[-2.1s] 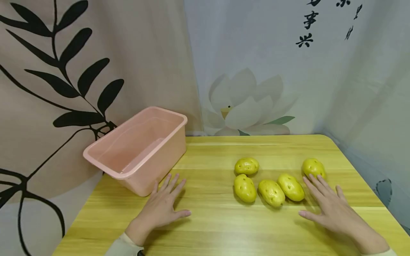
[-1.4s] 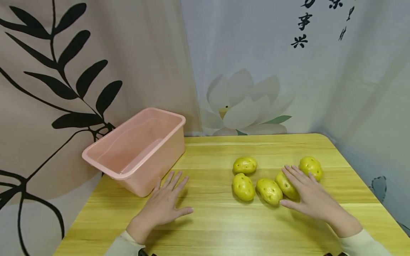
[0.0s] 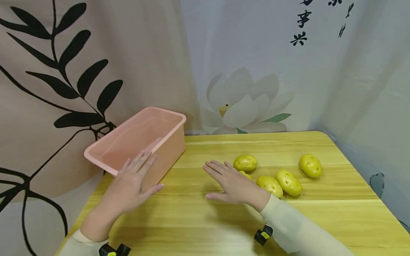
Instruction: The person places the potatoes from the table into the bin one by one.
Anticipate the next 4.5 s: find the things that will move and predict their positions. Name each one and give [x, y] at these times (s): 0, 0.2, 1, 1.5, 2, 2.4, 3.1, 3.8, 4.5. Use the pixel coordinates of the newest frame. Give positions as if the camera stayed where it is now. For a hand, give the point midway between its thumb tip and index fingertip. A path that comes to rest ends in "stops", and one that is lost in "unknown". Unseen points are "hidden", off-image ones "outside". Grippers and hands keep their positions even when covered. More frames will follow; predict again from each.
pink plastic bin: [141, 149] [141, 149] [141, 149] [141, 149] [141, 148] [145, 149] [156, 150] [171, 154] [184, 159]
left hand: [157, 170] [148, 167] [134, 164] [121, 158] [120, 156] [128, 158] [146, 162] [181, 178] [208, 186]
right hand: [201, 180] [190, 175] [152, 161] [147, 156] [147, 157] [153, 157] [165, 153] [188, 152] [204, 150]

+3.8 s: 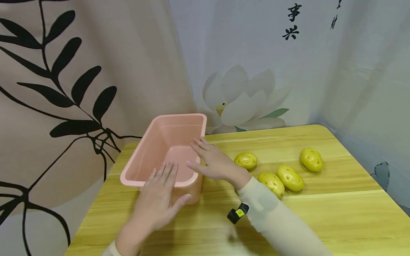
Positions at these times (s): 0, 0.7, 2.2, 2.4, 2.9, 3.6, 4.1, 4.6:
pink plastic bin: [169, 156] [182, 160] [189, 166] [190, 169] [192, 172] [193, 178] stops
left hand: [180, 179] [207, 186] [160, 137] [161, 139] [162, 143] [161, 148] [161, 150] [157, 157]
right hand: [186, 153] [202, 150] [212, 155] [213, 158] [217, 164] [219, 172] [219, 174] [231, 173]

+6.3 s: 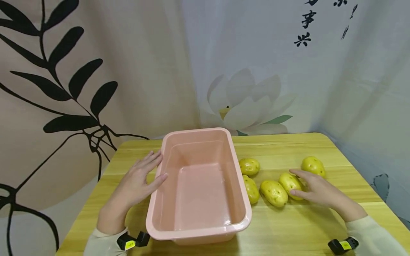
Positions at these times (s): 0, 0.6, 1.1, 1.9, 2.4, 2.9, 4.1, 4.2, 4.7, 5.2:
yellow potato: [291, 186] [292, 185] [292, 185] [292, 181] [291, 174] [290, 169] [274, 159] [273, 158] [268, 156] [260, 155]
right hand: [285, 181] [283, 183] [283, 183] [283, 178] [282, 172] [281, 166] [265, 155] [264, 154] [258, 154] [250, 153]

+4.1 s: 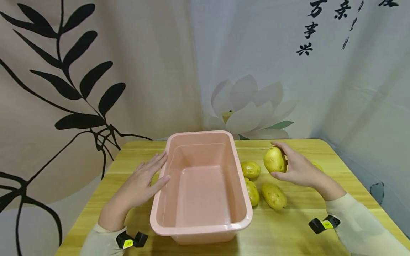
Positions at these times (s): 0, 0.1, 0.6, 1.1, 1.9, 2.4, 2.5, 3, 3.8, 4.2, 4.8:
yellow potato: [275, 161] [274, 160] [269, 158] [261, 156] [248, 148] [231, 147] [229, 148] [218, 148] [203, 150] [202, 158] [191, 174]
right hand: [267, 158] [265, 157] [259, 156] [252, 155] [239, 148] [222, 147] [220, 148] [210, 149] [194, 148] [193, 160] [182, 176]

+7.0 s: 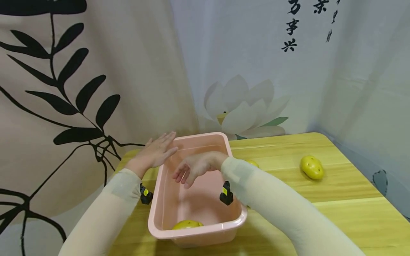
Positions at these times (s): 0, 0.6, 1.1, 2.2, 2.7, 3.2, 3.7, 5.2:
right hand: [175, 183] [176, 174] [190, 168] [268, 174] [290, 174] [302, 160] [306, 156] [302, 160]

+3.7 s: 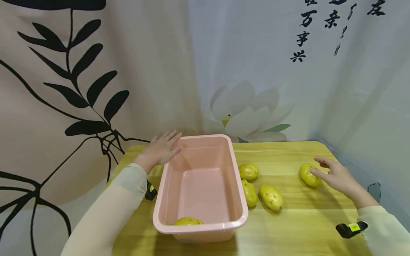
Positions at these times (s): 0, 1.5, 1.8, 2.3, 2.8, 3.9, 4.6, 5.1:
yellow potato: [311, 175] [311, 175] [310, 175] [305, 173] [304, 174] [300, 170] [293, 165] [284, 160]
right hand: [308, 164] [303, 167] [300, 168] [296, 170] [296, 171] [292, 168] [286, 163] [277, 157]

